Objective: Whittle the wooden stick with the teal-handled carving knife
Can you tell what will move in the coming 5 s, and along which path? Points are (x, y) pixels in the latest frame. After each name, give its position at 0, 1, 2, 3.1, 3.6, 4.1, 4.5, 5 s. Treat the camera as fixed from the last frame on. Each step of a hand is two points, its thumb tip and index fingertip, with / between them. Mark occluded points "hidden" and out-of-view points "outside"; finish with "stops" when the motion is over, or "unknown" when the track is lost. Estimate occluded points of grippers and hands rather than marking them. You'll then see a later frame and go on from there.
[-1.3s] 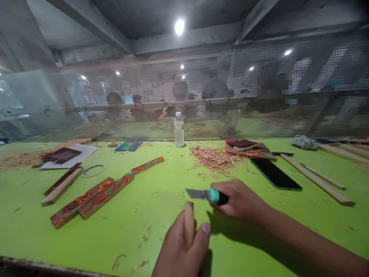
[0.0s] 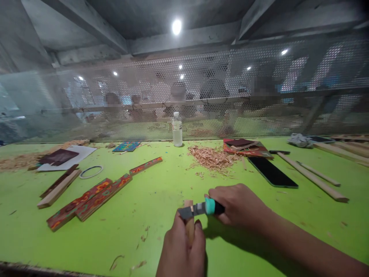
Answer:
teal-handled carving knife: (205, 207) (201, 219) (207, 179) (215, 175) (205, 198) (205, 207) (204, 218) (214, 177)
left hand: (196, 219)/(190, 209) (211, 224)/(205, 214) (188, 206)/(194, 231) (202, 215)/(203, 232) (206, 216)/(196, 234) (204, 217)/(198, 233) (209, 220)/(207, 223) (204, 214)/(194, 244)
right hand: (215, 209)/(217, 212) (212, 219)/(216, 218) (198, 187)/(213, 193) (212, 186)/(220, 188) (200, 209)/(214, 206) (201, 220)/(216, 214) (207, 234)/(206, 215) (211, 193)/(214, 190)

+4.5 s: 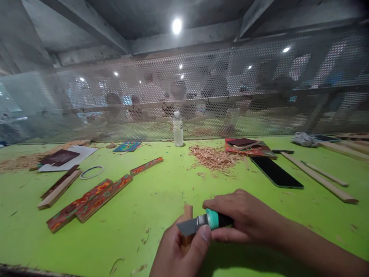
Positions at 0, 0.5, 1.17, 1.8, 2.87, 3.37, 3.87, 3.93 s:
teal-handled carving knife: (207, 220) (216, 178) (208, 219) (207, 216) (202, 220) (220, 169) (201, 217) (200, 199)
left hand: (212, 223)/(210, 225) (207, 217)/(196, 247) (208, 222)/(201, 217) (209, 222)/(204, 233) (211, 223)/(199, 210) (206, 219)/(196, 244) unknown
right hand: (210, 237)/(208, 216) (213, 194)/(217, 190) (208, 235)/(208, 216) (204, 229)/(214, 217) (214, 224)/(217, 222) (217, 177)/(224, 182) (208, 207)/(212, 212) (209, 195)/(214, 201)

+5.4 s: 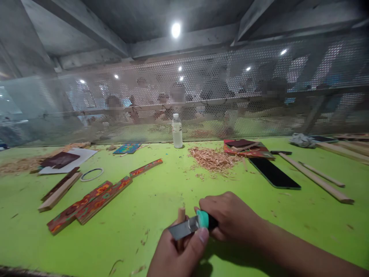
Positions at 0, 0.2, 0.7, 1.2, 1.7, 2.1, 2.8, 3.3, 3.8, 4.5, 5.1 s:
teal-handled carving knife: (197, 222) (197, 219) (209, 174) (201, 212) (203, 218) (203, 218) (214, 174) (204, 216) (202, 211) (207, 206) (203, 219)
short wooden stick: (181, 231) (182, 232) (182, 230) (182, 224) (186, 229) (186, 230) (186, 224) (188, 229) (187, 229) (188, 230) (189, 234)
left hand: (209, 226)/(205, 235) (205, 218)/(203, 226) (203, 218)/(191, 247) (202, 216)/(188, 208) (211, 227)/(195, 226) (210, 223)/(201, 229) (199, 217)/(198, 233) (208, 222)/(201, 225) (202, 216)/(202, 234) (210, 222)/(198, 245) (212, 222)/(192, 253)
right hand: (209, 222)/(210, 223) (204, 208)/(207, 216) (210, 186)/(214, 193) (210, 217)/(215, 220) (216, 222)/(220, 222) (213, 217)/(218, 219) (215, 181)/(220, 187) (214, 218)/(219, 220) (209, 204)/(212, 211) (215, 212)/(219, 214) (202, 207)/(213, 217)

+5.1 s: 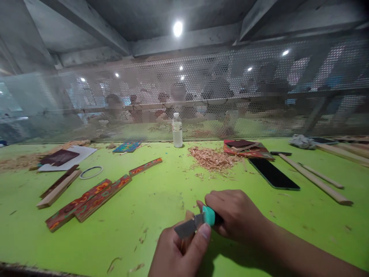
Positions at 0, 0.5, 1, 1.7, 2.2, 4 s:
teal-handled carving knife: (202, 219) (208, 194) (206, 212) (200, 220) (206, 209) (207, 219)
left hand: (211, 221)/(190, 252) (208, 216)/(189, 250) (209, 231)/(209, 238) (209, 220)/(204, 245) (207, 221)/(202, 236) unknown
right hand: (201, 206)/(212, 216) (210, 198)/(221, 205) (208, 213)/(219, 218) (203, 209)/(211, 222) (213, 214)/(220, 216) (204, 209)/(219, 219)

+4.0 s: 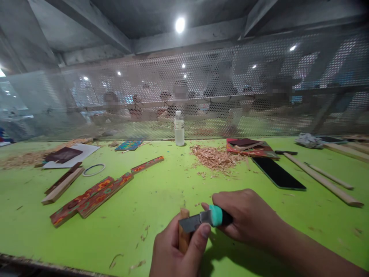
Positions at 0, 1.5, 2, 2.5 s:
teal-handled carving knife: (209, 218) (208, 199) (207, 215) (207, 217)
right hand: (206, 208)/(221, 218) (208, 205)/(214, 210) (211, 223)/(217, 225) (210, 227)/(211, 223)

